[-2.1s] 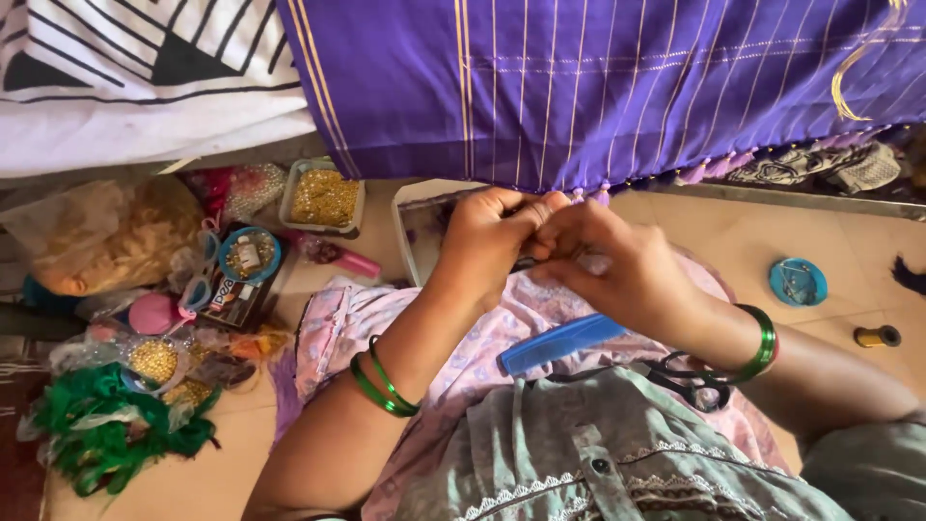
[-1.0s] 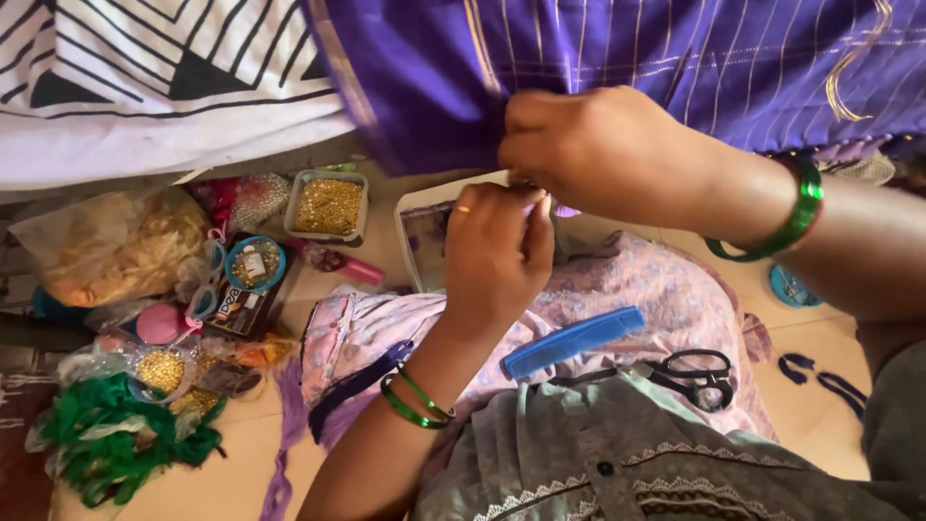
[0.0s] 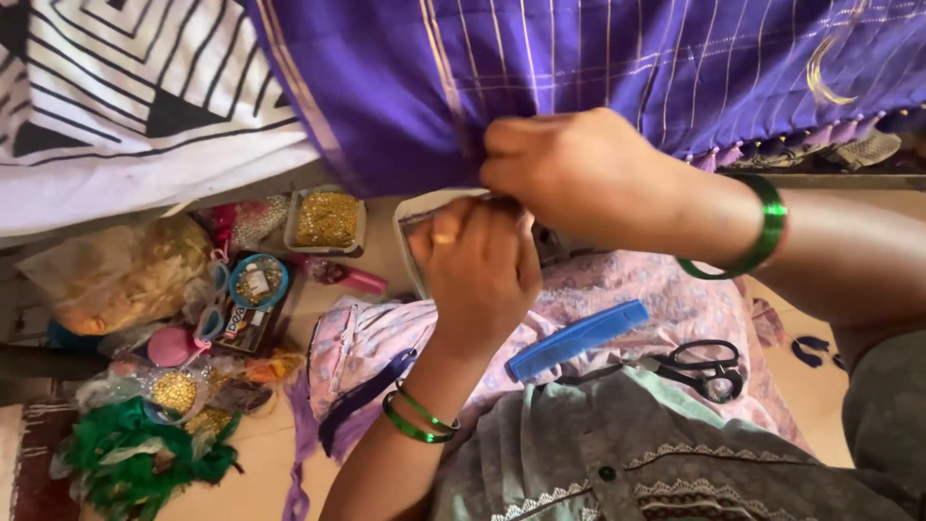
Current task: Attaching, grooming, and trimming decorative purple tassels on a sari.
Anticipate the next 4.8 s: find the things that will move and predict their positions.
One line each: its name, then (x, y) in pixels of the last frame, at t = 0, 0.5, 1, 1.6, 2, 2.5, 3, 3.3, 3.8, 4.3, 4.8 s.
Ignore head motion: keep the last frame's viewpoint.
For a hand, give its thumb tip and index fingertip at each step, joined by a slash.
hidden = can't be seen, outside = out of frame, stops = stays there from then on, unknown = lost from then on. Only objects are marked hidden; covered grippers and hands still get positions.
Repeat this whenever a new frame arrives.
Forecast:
light purple tassel thread bundle: (521, 229) (515, 239) (517, 214) (530, 231) (534, 220) (523, 228) (540, 244) (533, 229) (539, 247) (537, 232) (527, 220)
left hand: (517, 212)/(517, 204) (515, 222)/(515, 216) (517, 213)/(511, 205) (521, 210)/(512, 213) (505, 210)/(491, 206) (530, 214)/(521, 206) (520, 209)/(516, 215) (518, 214)/(513, 209) (530, 234)/(531, 225) (502, 208)/(519, 182) (506, 195)/(492, 207)
right hand: (521, 195)/(498, 184) (584, 239)/(555, 229) (529, 184)/(514, 171) (543, 201)/(540, 202) (537, 208)/(533, 205) (551, 217)/(547, 206) (548, 213)/(531, 195) (547, 206)/(539, 194) (557, 159)/(559, 150) (550, 216)/(546, 204) (575, 215)/(542, 204)

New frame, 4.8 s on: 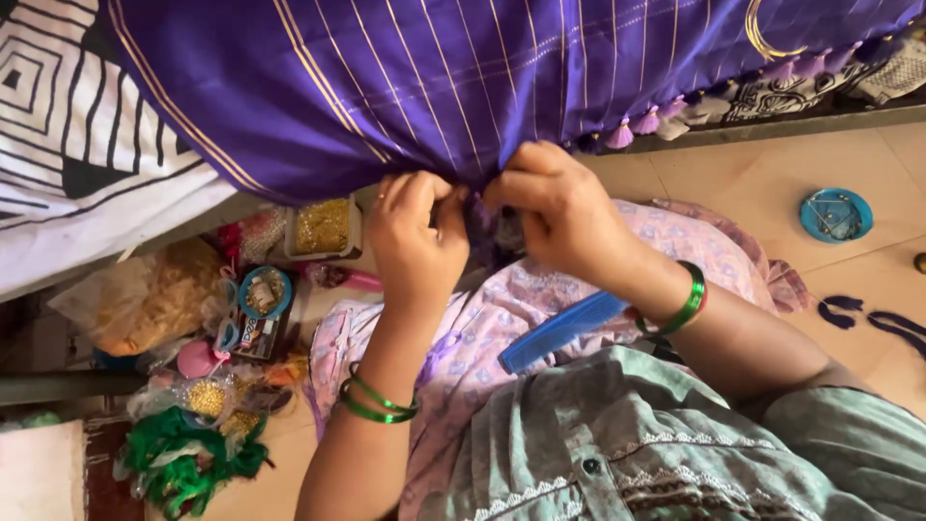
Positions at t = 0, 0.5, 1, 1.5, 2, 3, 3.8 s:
black-handled scissors: (655, 349) (655, 349) (655, 349) (655, 349) (655, 349) (655, 349) (703, 317)
light purple tassel thread bundle: (482, 217) (480, 177) (484, 241) (490, 216) (486, 206) (482, 193) (500, 220)
left hand: (459, 194)/(446, 208) (477, 199)/(475, 190) (464, 211)/(463, 208) (472, 212)/(467, 213) (488, 215)/(482, 215) (478, 213)/(475, 211) (463, 200)/(457, 207)
right hand: (532, 206)/(493, 200) (517, 207)/(505, 196) (487, 214)/(466, 198) (499, 218)/(493, 198) (515, 212)/(506, 196) (580, 275)/(574, 264) (728, 361)/(727, 343)

